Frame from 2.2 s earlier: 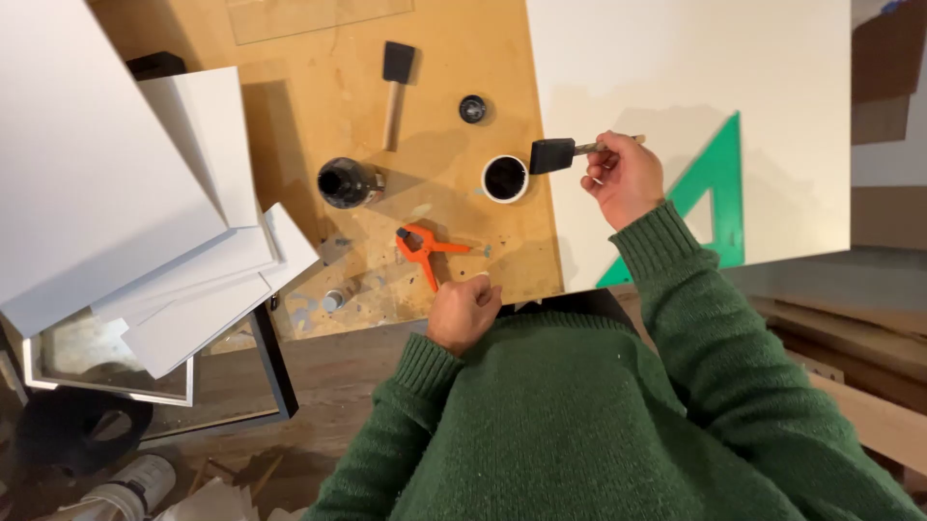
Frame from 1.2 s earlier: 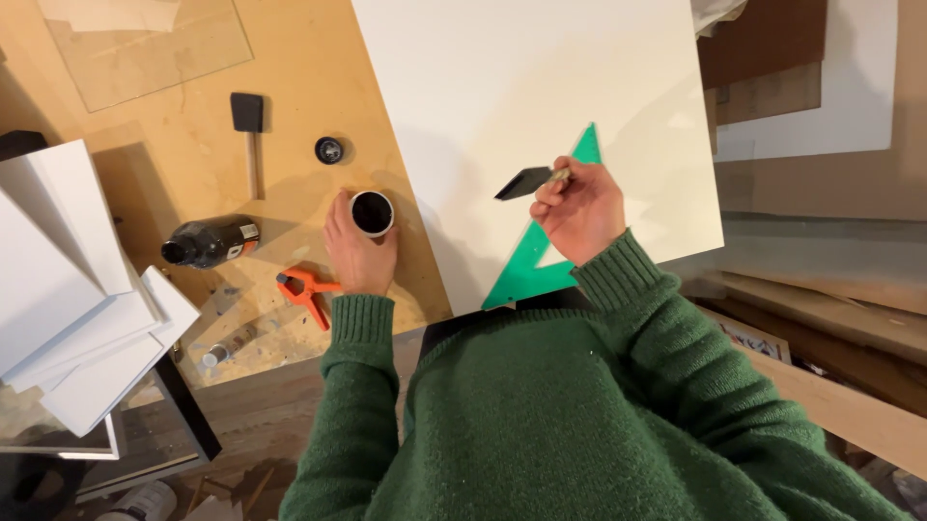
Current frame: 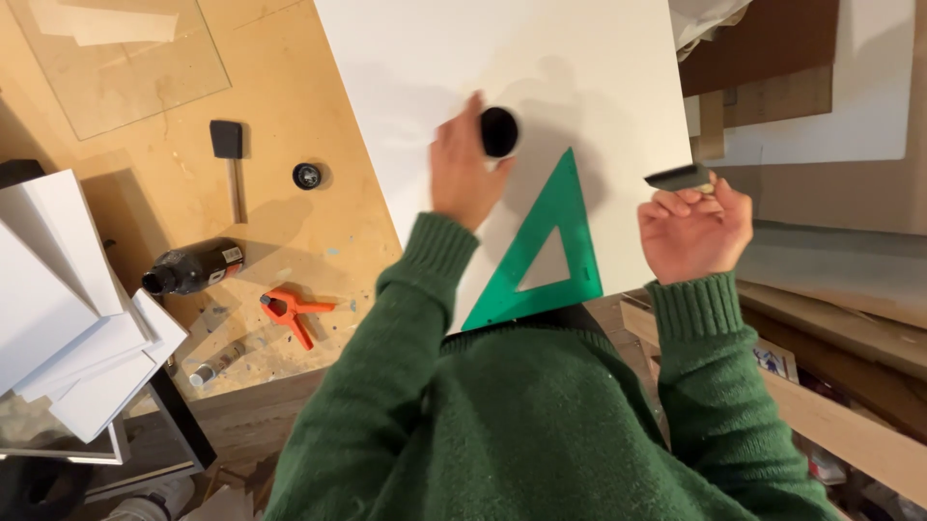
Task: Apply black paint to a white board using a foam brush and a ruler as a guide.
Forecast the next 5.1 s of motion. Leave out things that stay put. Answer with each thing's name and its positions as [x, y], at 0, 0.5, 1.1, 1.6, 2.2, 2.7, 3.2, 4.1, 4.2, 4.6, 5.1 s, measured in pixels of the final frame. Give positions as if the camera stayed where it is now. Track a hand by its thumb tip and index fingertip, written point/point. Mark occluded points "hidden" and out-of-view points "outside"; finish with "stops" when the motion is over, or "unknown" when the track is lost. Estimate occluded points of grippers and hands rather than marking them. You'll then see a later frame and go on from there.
paint-soaked foam brush with wooden handle: [692, 181] [739, 183] [734, 172] [734, 172] [669, 156] [663, 147] [677, 199] [668, 203] [670, 215] [678, 256] [681, 306]
small white cup of black paint: [497, 133] [579, 108] [603, 79] [621, 51] [639, 79] stops
left hand: [509, 162]/[477, 96] [581, 145]/[568, 65] [598, 117]/[592, 35] [610, 95]/[618, 8] [349, 204]/[342, 208] [354, 202]/[345, 205] stops
right hand: [721, 181]/[713, 191] [777, 188]/[770, 187] [775, 171]/[766, 169] [780, 175]/[767, 174] [677, 165]/[683, 155] [671, 156]/[675, 149] [687, 202]/[690, 202] [677, 211]/[683, 205] [681, 225]/[684, 219] [687, 266]/[691, 262] [694, 315]/[695, 309]

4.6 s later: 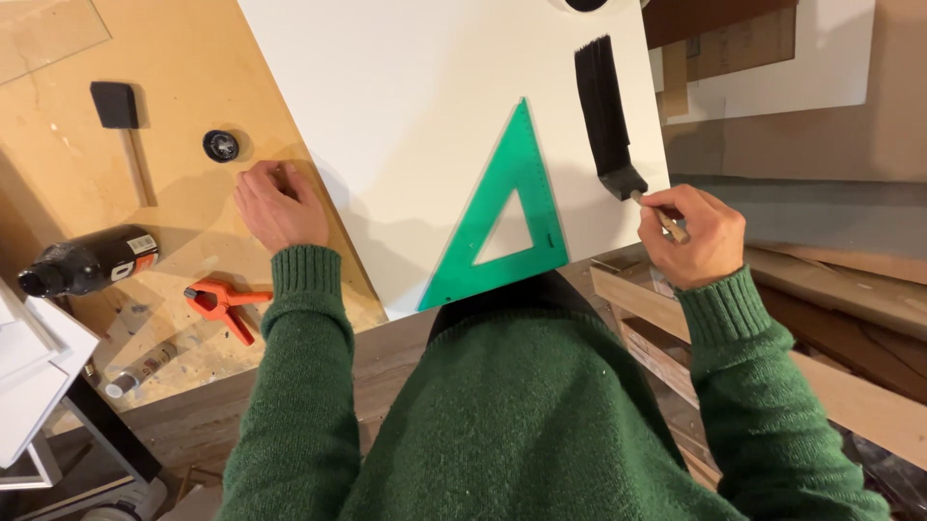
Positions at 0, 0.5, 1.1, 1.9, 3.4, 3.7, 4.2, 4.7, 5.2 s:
paint-soaked foam brush with wooden handle: [637, 197] [645, 249] [641, 107] [654, 153] [665, 176] [671, 220] [678, 249] [666, 106] [660, 93]
right hand: [648, 206]/[652, 202] [658, 258]/[659, 252] [657, 123]/[657, 116] [670, 166]/[673, 161] [675, 183]/[684, 185] [679, 231]/[688, 226] [687, 258]/[696, 254] [679, 117]/[684, 115] [677, 106]/[678, 105]

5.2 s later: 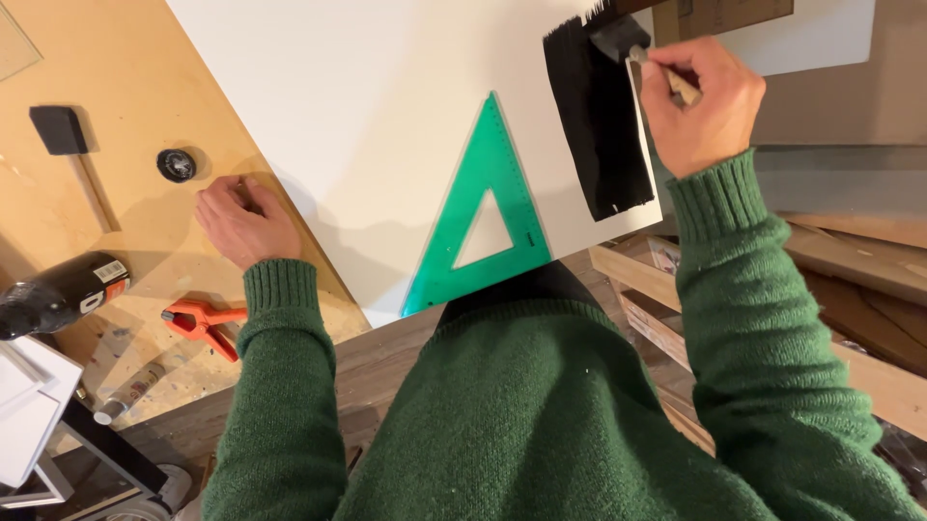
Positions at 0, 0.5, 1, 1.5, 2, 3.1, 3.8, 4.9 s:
paint-soaked foam brush with wooden handle: [640, 55] [661, 148] [678, 212] [683, 235] [695, 250] [591, 63] [604, 136] [624, 207]
right hand: [660, 69]/[662, 67] [674, 158]/[682, 159] [690, 224]/[698, 222] [694, 247]/[705, 239] [707, 259]/[714, 250] [611, 82]/[610, 75] [613, 148]/[620, 146] [632, 219]/[639, 213]

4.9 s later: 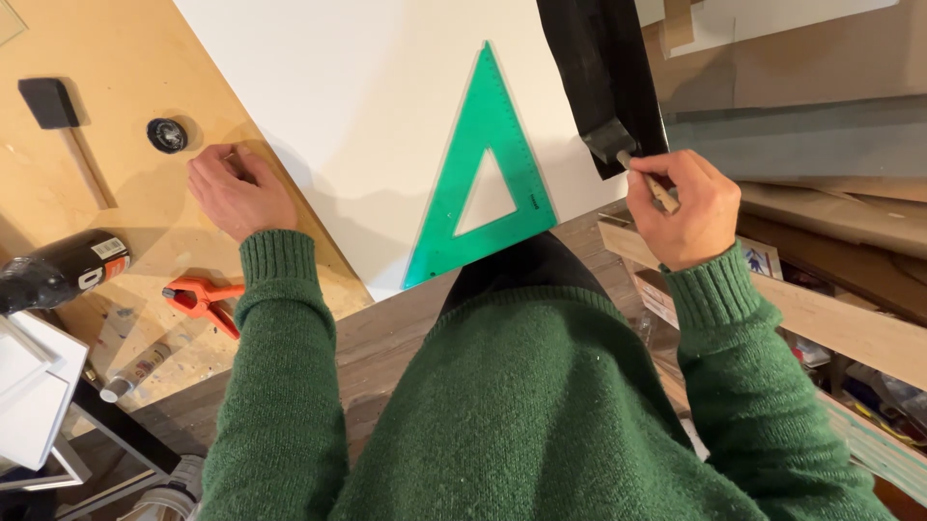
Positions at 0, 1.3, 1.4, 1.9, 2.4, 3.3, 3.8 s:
paint-soaked foam brush with wooden handle: [626, 159] [643, 217] [643, 219] [682, 185] outside outside outside
left hand: [242, 151]/[233, 154] [243, 148]/[237, 154] [242, 147]/[236, 153] [243, 148]/[236, 152] [239, 150]/[231, 155] [232, 151]/[227, 157] outside
right hand: [635, 172]/[642, 164] [651, 229]/[659, 224] [651, 229]/[658, 224] [695, 201]/[703, 196] [683, 5]/outside outside outside

